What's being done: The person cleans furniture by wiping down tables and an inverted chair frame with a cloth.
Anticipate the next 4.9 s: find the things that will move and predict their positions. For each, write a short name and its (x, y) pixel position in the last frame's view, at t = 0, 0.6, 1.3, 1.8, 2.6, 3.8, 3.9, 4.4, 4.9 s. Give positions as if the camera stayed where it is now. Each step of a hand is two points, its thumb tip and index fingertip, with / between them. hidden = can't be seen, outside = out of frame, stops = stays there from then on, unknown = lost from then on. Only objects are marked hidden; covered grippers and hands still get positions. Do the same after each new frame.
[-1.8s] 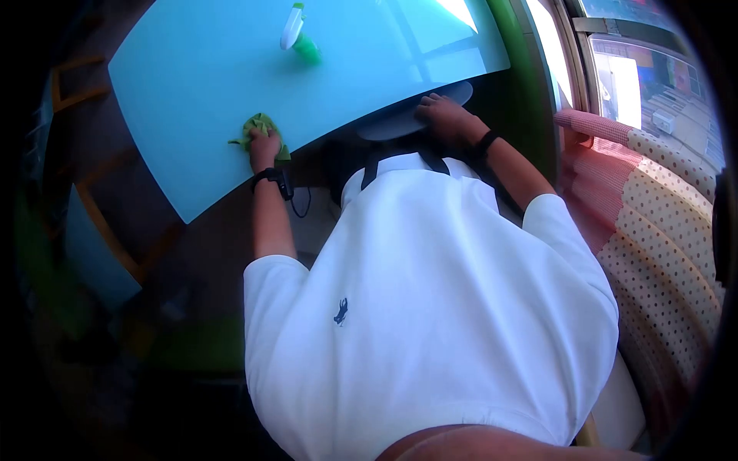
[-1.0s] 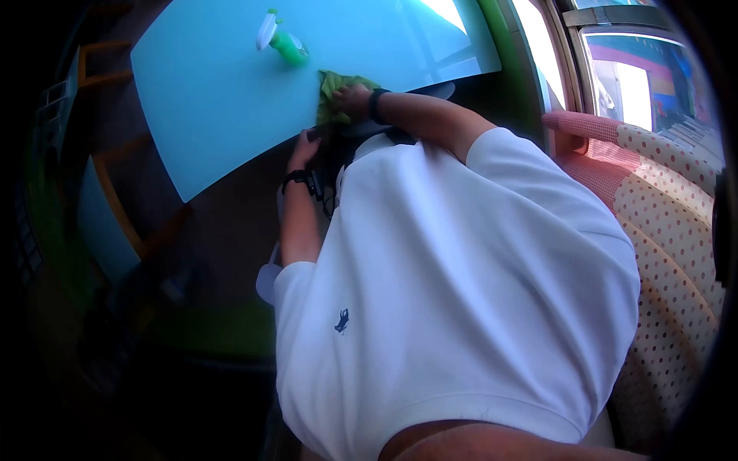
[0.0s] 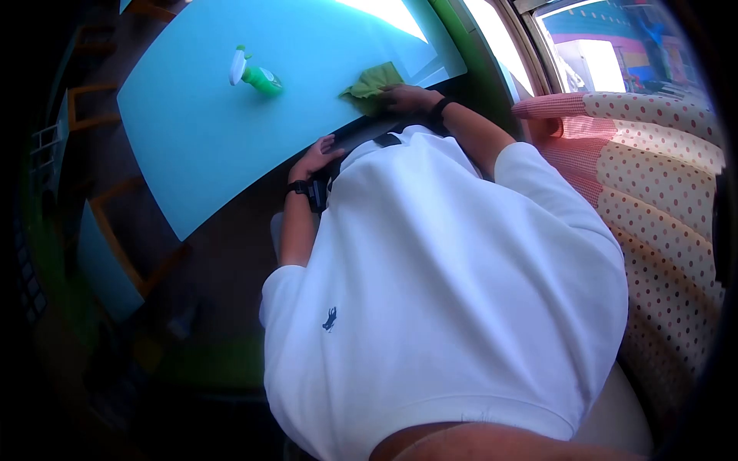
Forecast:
green cleaning cloth: (371, 88) (372, 69) (254, 138) (297, 111) (341, 87) (218, 183) (217, 180) (202, 197) (209, 176)
left hand: (342, 151)/(331, 136) (319, 136)/(309, 119) (273, 152)/(255, 152) (305, 128)/(287, 125) (343, 108)/(329, 105) (225, 183)/(220, 176) (221, 183)/(218, 175) (207, 205)/(200, 205) (219, 184)/(213, 172)
right hand: (391, 103)/(383, 93) (373, 97)/(368, 84) (392, 106)/(396, 103) (384, 108)/(382, 98) (392, 104)/(395, 98) (230, 189)/(220, 185) (227, 187)/(209, 184) (205, 204)/(199, 196) (215, 163)/(208, 159)

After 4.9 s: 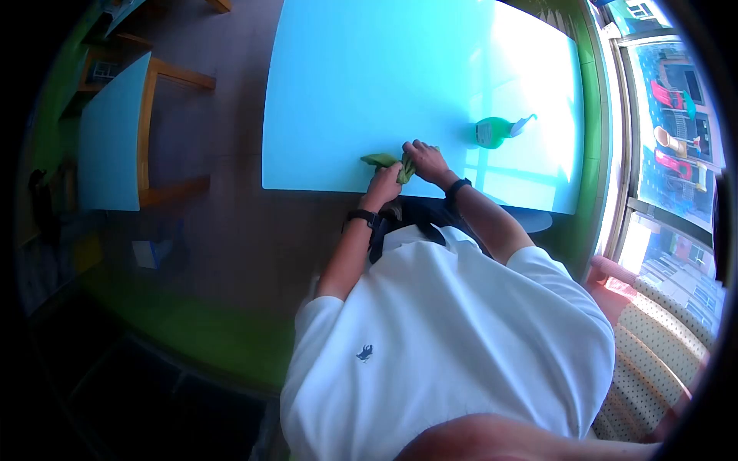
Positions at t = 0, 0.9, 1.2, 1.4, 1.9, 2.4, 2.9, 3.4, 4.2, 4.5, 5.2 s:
green cleaning cloth: (391, 165) (399, 145) (338, 141) (285, 158) (225, 198) (159, 162) (118, 133) (133, 115) (133, 75) (125, 97) (124, 126)
left hand: (395, 180)/(398, 164) (394, 159)/(399, 147) (333, 159)/(333, 149) (276, 181)/(273, 173) (203, 205)/(199, 201) (156, 167)/(163, 165) (105, 152)/(106, 146) (38, 201)/(31, 200) unknown
right hand: (409, 160)/(405, 150) (418, 135)/(424, 129) (345, 166)/(343, 140) (289, 181)/(287, 154) (247, 191)/(244, 183) (163, 164)/(170, 162) (131, 125)/(134, 124) (129, 109)/(134, 106) (136, 78)/(135, 80) (126, 99)/(125, 98) (124, 128)/(127, 127)

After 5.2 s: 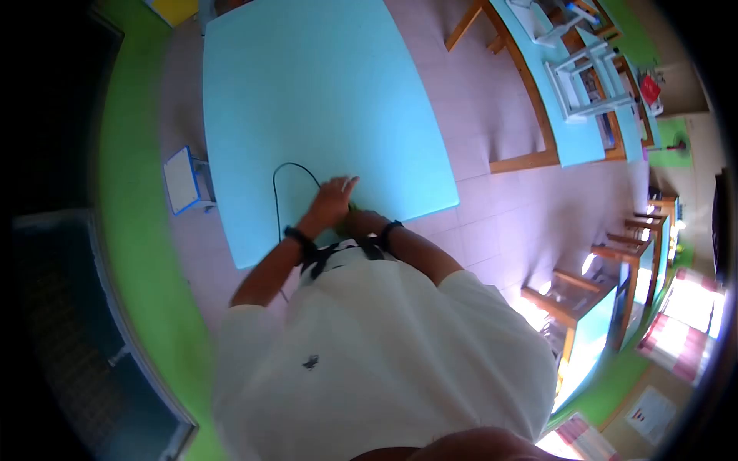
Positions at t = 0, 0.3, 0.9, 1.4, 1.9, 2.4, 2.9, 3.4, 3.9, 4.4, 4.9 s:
green cleaning cloth: (348, 219) (354, 214) (321, 219) (382, 200) (333, 226) (434, 193) (433, 209) (436, 198) (432, 148) (406, 115) (417, 173)
left hand: (346, 198)/(356, 181) (334, 221)/(346, 207) (278, 275)/(265, 250) (282, 260)/(270, 247) (330, 246)/(324, 223) (434, 210)/(428, 192) (436, 225)/(428, 211) (441, 214)/(432, 199) (445, 161)/(422, 155) (439, 183)/(419, 170) (441, 184)/(416, 181)
right hand: (346, 234)/(347, 225) (357, 228)/(361, 222) (328, 227)/(334, 224) (382, 207)/(385, 206) (343, 243)/(345, 230) (433, 205)/(436, 192) (437, 221)/(439, 217) (445, 208)/(440, 199) (437, 153)/(434, 151) (413, 121)/(414, 121) (429, 178)/(418, 170)

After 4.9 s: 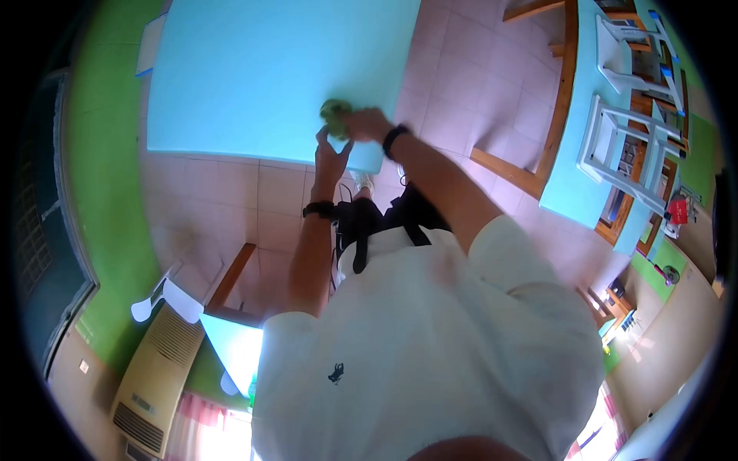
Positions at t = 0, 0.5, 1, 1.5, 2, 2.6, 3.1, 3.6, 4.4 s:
green cleaning cloth: (337, 116) (358, 158) (500, 206) (559, 224) (585, 173) (567, 170) (573, 210) (557, 201) (565, 202)
left hand: (355, 142)/(327, 124) (366, 178)/(363, 149) (487, 210)/(495, 193) (568, 226)/(566, 221) (580, 182)/(593, 167) (566, 171)/(573, 163) (559, 214)/(566, 210) (540, 211)/(543, 203) (552, 212)/(561, 202)
right hand: (347, 129)/(342, 113) (367, 177)/(368, 175) (504, 224)/(505, 213) (549, 228)/(549, 222) (571, 203)/(570, 200) (559, 213)/(556, 212) (586, 219)/(587, 214) (573, 201)/(571, 195) (574, 209)/(571, 206)

